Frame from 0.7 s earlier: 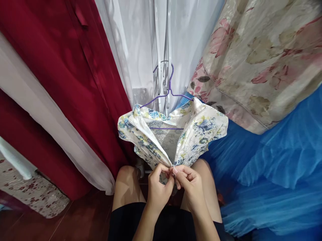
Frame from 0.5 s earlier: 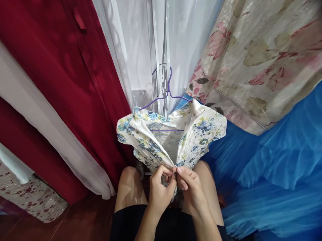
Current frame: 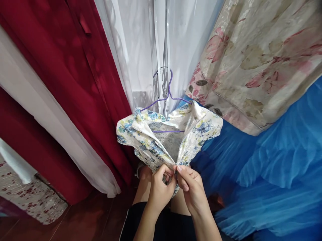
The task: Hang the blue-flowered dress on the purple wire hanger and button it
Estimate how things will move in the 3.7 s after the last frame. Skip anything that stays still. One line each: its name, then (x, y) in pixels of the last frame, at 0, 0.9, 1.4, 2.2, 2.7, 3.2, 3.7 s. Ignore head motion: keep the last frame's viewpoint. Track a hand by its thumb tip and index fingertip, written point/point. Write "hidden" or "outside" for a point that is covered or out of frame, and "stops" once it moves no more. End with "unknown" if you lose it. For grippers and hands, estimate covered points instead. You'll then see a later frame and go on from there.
blue-flowered white dress: (170, 147) (167, 148) (164, 145) (170, 147) (168, 143) (177, 149) (176, 148)
left hand: (175, 173)/(173, 179) (174, 176)/(173, 177) (173, 179)/(172, 180) (164, 146)/(166, 136) (131, 102)/(133, 103) (129, 146)/(129, 143) (148, 156)/(148, 154)
right hand: (178, 166)/(174, 172) (174, 150)/(171, 154) (175, 133)/(172, 139) (177, 125)/(174, 132) (166, 138)/(169, 145) (180, 157)/(179, 164) (191, 160)/(190, 166)

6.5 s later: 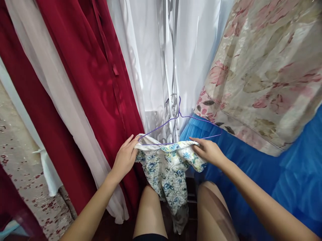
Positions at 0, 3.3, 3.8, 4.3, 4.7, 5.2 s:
purple wire hanger: (180, 123) hidden hidden (170, 124) stops

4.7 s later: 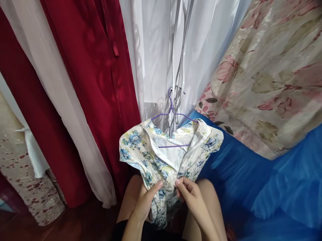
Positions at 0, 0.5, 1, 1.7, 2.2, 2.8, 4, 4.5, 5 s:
blue-flowered white dress: (166, 164) (163, 164) (168, 159) (170, 159) (168, 162) (174, 159) (180, 158) (187, 186) (204, 218)
left hand: (163, 180)/(156, 166) (145, 171)/(140, 166) (174, 189)/(173, 183) (183, 188)/(181, 191) (183, 197)/(179, 199) (175, 136)/(178, 135) (144, 152)/(143, 150) (180, 176)/(181, 176) (195, 210)/(203, 207)
right hand: (176, 177)/(179, 190) (176, 181)/(179, 195) (173, 183)/(178, 195) (180, 173)/(183, 188) (177, 127)/(177, 137) (180, 136)/(180, 145) (190, 167)/(187, 172) (201, 186)/(196, 184) unknown

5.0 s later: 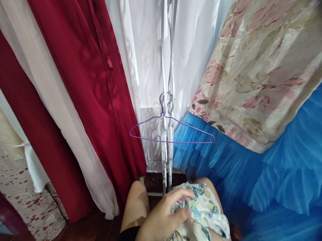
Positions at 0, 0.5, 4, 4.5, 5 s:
blue-flowered white dress: (201, 214) (187, 208) hidden hidden hidden
purple wire hanger: (167, 126) (167, 126) hidden hidden (174, 117)
left hand: (192, 207)/(200, 204) (163, 194)/(155, 195) unknown

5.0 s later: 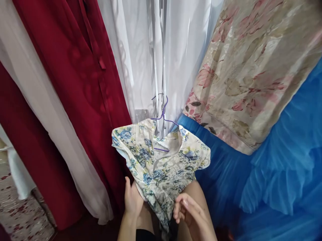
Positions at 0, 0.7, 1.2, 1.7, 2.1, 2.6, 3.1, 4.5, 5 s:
blue-flowered white dress: hidden (160, 168) (167, 163) (165, 161) (166, 159) (159, 165) (161, 170) (192, 198) (189, 216)
right hand: (184, 196)/(175, 201) (168, 185)/(167, 197) (168, 189)/(170, 205) (169, 188)/(169, 198) (170, 190)/(170, 198) (170, 130)/(171, 139) (171, 137)/(172, 145) unknown

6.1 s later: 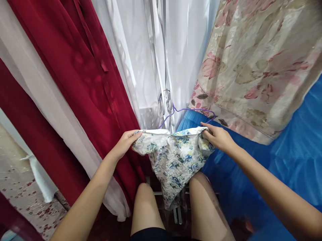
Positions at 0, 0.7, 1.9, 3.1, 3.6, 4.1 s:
blue-flowered white dress: (172, 161) (176, 167) (177, 163) hidden hidden (162, 167)
purple wire hanger: (175, 115) (175, 115) (173, 116) hidden hidden (164, 119)
left hand: (143, 133)/(147, 133) (143, 131)/(150, 132) (131, 143)/(140, 138) unknown
right hand: (204, 131)/(200, 125) (210, 133)/(210, 127) (217, 132)/(202, 135) (200, 211)/(182, 166) (203, 223)/(187, 206) (176, 179)/(177, 178)

